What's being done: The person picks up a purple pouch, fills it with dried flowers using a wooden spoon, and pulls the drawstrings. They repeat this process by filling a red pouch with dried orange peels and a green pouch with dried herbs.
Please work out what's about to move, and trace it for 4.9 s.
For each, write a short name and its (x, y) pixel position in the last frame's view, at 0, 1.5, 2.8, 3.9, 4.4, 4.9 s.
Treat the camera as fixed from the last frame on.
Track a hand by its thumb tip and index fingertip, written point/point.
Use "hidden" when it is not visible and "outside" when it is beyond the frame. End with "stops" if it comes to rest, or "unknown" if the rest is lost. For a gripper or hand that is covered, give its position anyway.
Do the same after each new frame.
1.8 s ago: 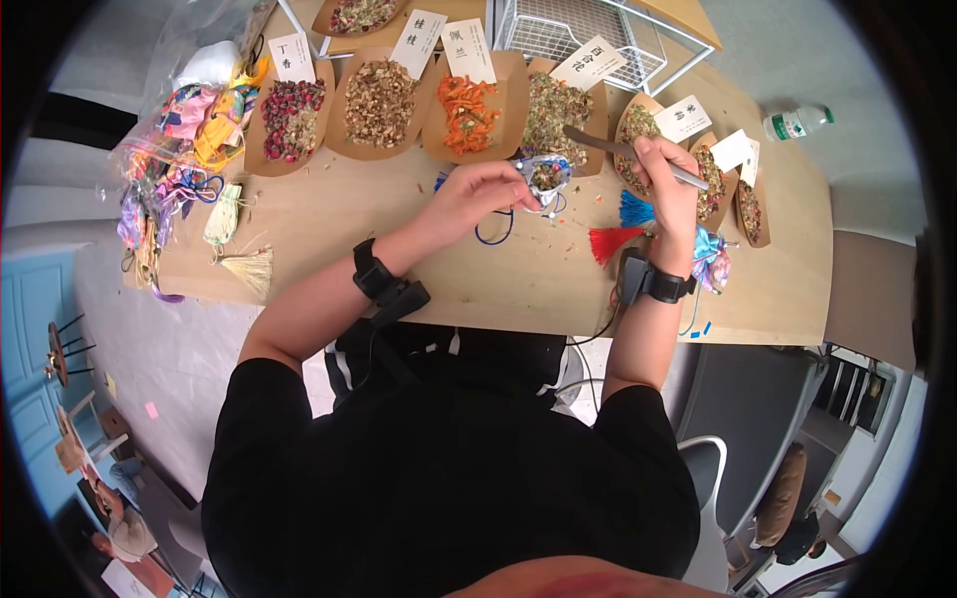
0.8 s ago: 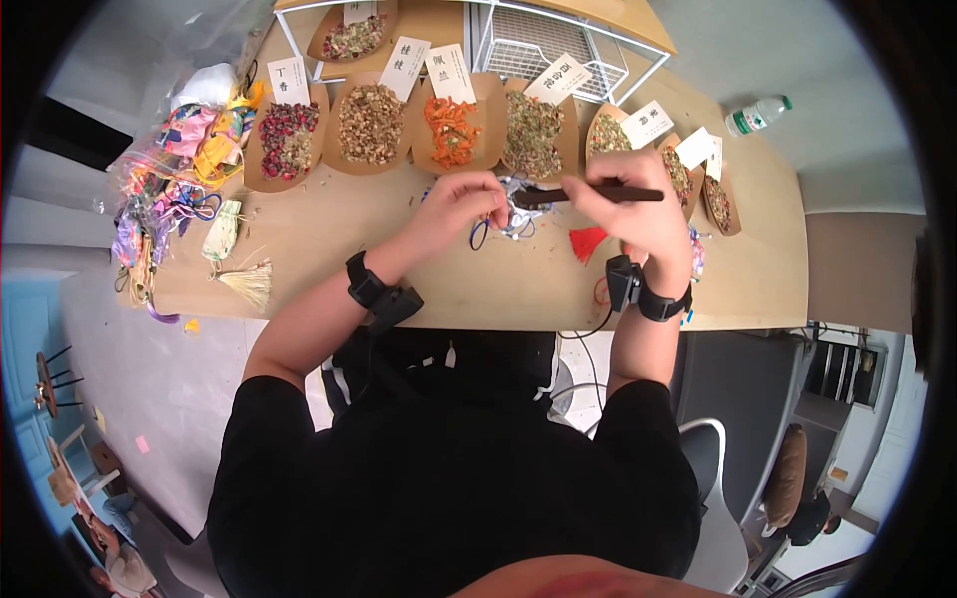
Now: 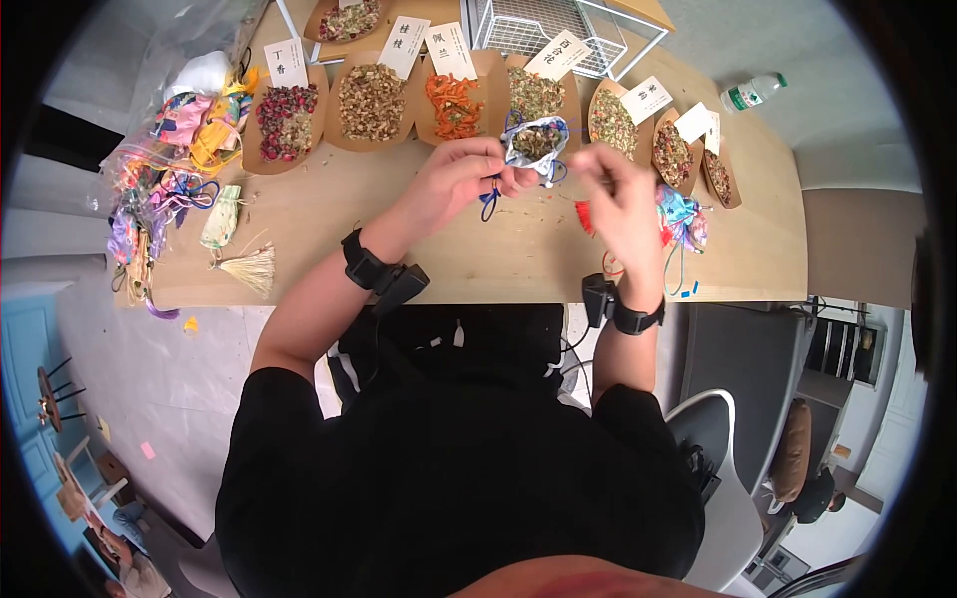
dark wooden spoon: hidden (619, 176) (623, 175) (737, 202) (651, 170) (626, 158)
blue and white drawstring pouch: (535, 148) (526, 141) (521, 168) (671, 242) stops
light green drawstring pouch: (220, 218) (220, 218) (220, 218) (220, 218) (220, 218) (210, 198)
left hand: (496, 159)/(506, 174) (479, 129)/(480, 127) (460, 146)/(452, 156) (318, 218)/(327, 205) (241, 240)/(242, 231) (198, 217)/(191, 211)
right hand: (582, 163)/(582, 163) (575, 155)/(582, 157) (589, 161)/(591, 176) (722, 187)/(720, 193) (616, 169)/(618, 191) (587, 199)/(590, 202)

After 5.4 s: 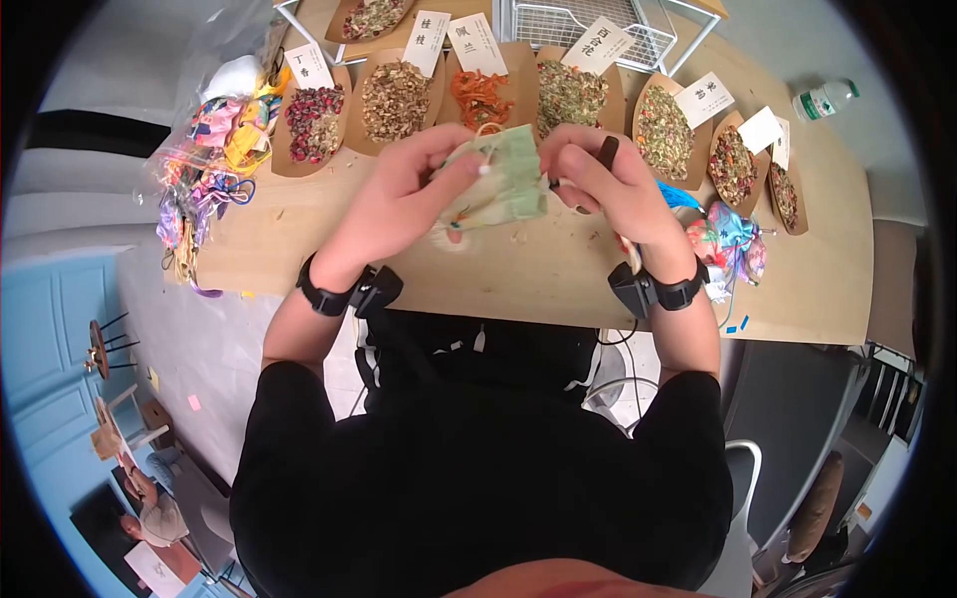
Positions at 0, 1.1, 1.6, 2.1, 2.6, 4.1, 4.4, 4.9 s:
dark wooden spoon: (603, 158) (541, 179) (520, 179) (555, 186) (731, 136) (724, 145) (728, 170) (745, 167)
light green drawstring pouch: (501, 179) (499, 197) (475, 189) (491, 175) (559, 225) (643, 189) (656, 185) (655, 182)
left hand: (476, 161)/(488, 163) (488, 211)/(487, 218) (467, 199)/(471, 215) (461, 164)/(463, 154) (537, 198)/(543, 195) (625, 175)/(624, 183) (636, 177)/(635, 181) (635, 183)/(632, 186)
right hand: (548, 160)/(545, 180) (500, 184)/(508, 198) (469, 184)/(484, 196) (514, 183)/(525, 193) (751, 105)/(722, 132) (725, 128)/(718, 131) (734, 154)/(724, 156) (758, 146)/(742, 155)

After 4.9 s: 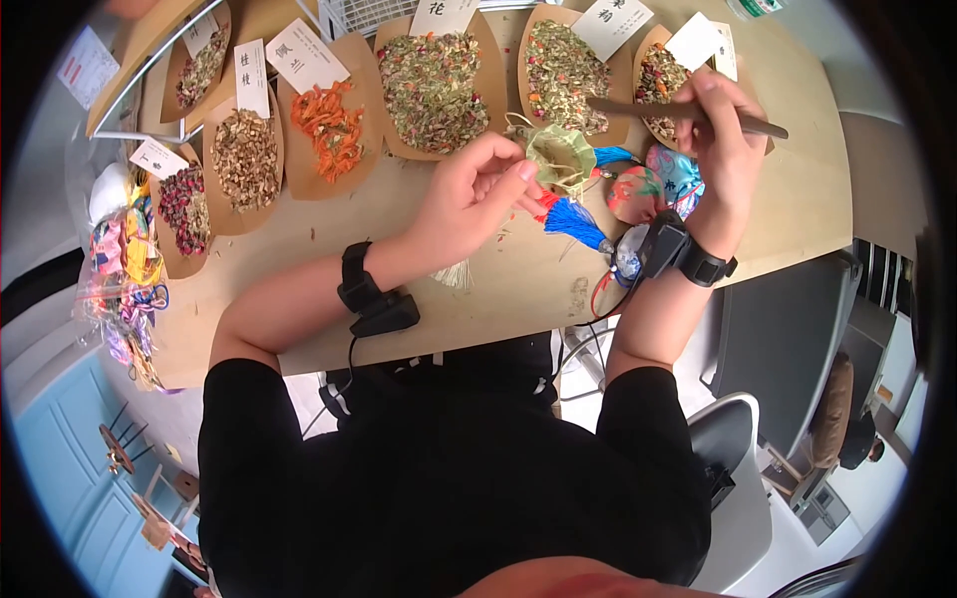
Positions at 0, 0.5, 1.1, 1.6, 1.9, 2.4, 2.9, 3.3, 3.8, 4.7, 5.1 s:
dark wooden spoon: (685, 112) (640, 97) (671, 93) (638, 140) (689, 100) (645, 89) (648, 87) (669, 115) (683, 92) (647, 91) (659, 121)
right hand: (699, 79)/(677, 95) (622, 69)/(623, 94) (682, 71)/(666, 77) (626, 110)/(624, 130) (710, 69)/(683, 80) (633, 62)/(629, 85) (651, 64)/(637, 71) (692, 84)/(672, 98) (692, 60)/(672, 81) (648, 70)/(635, 78) (671, 91)/(655, 105)

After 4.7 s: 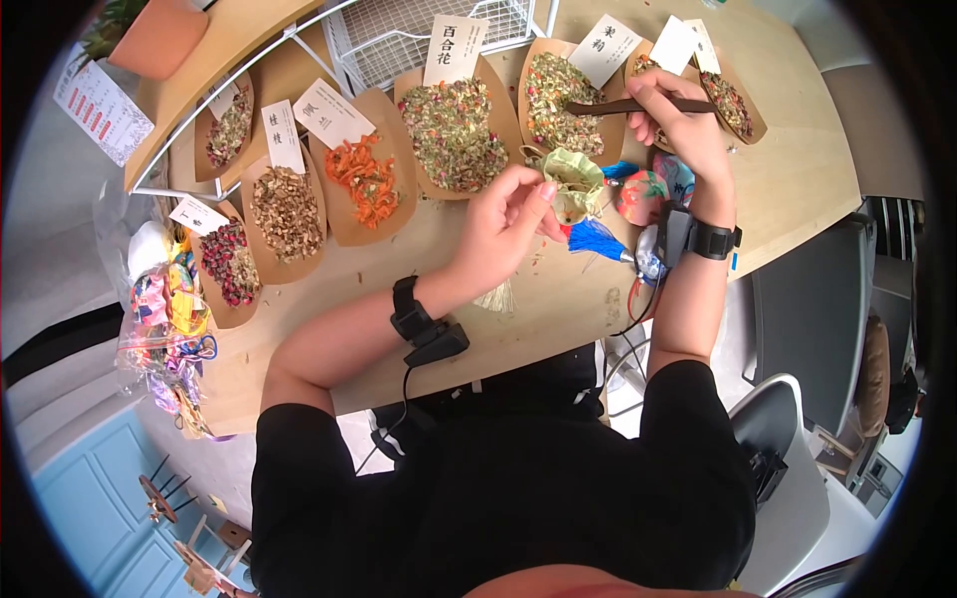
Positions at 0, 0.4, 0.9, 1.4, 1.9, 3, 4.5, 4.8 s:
dark wooden spoon: (639, 105) (652, 130) (645, 119) (646, 97) (634, 105) (611, 112) (652, 125) (636, 145)
right hand: (635, 85)/(625, 95) (657, 102)/(646, 117) (633, 87)/(630, 111) (638, 72)/(634, 94) (623, 87)/(616, 96) (596, 99)/(597, 101) (653, 101)/(640, 96) (628, 120)/(619, 127)

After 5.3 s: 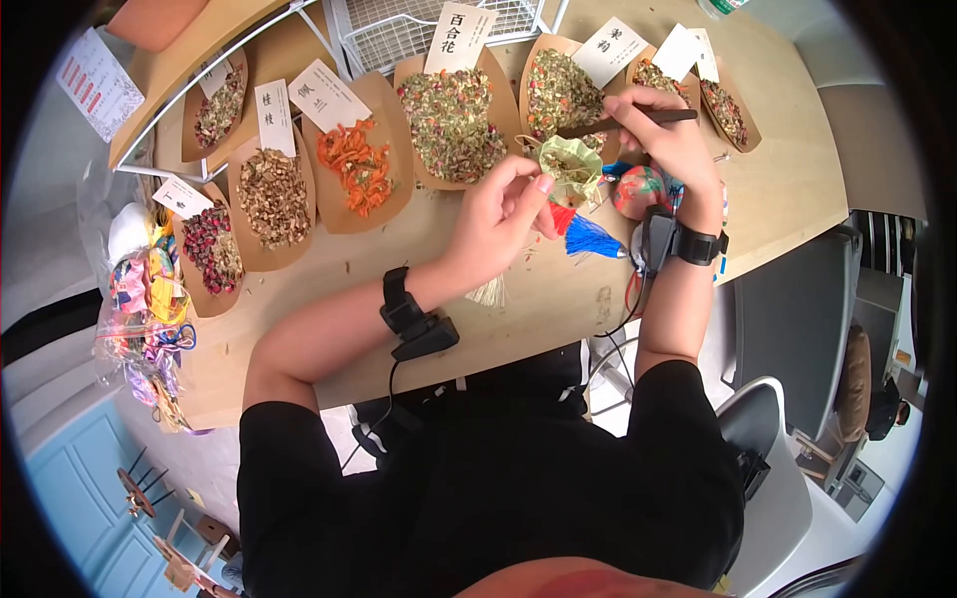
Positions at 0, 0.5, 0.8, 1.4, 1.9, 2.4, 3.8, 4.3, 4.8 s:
dark wooden spoon: (625, 121) (636, 101) (631, 106) (656, 110) (664, 114) (660, 101) (630, 141) (658, 94) (638, 103)
light green drawstring pouch: (570, 169) (570, 170) (571, 170) (570, 166) (570, 165) (569, 167) (566, 188) (570, 179) (571, 179)
right hand: (614, 106)/(607, 115) (626, 76)/(621, 98) (620, 89)/(611, 98) (665, 86)/(650, 97) (666, 87)/(656, 104) (654, 74)/(646, 90) (616, 122)/(621, 137) (659, 74)/(644, 80) (624, 83)/(620, 95)

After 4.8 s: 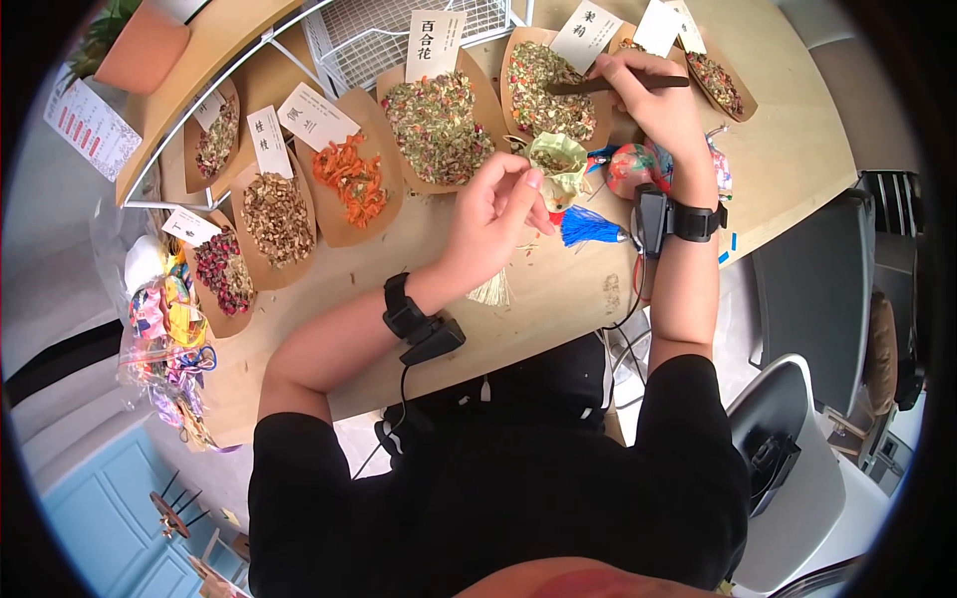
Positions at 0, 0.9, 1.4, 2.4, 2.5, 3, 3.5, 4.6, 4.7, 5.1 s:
dark wooden spoon: (616, 82) (611, 87) (638, 78) (609, 91) (609, 92) (630, 80) (640, 83) (610, 81) (619, 77) (617, 114)
right hand: (598, 64)/(599, 77) (592, 70)/(592, 86) (639, 54)/(619, 67) (589, 70)/(589, 92) (589, 74)/(585, 91) (633, 55)/(614, 70) (640, 55)/(622, 72) (605, 58)/(593, 74) (619, 53)/(603, 69) (609, 85)/(605, 110)

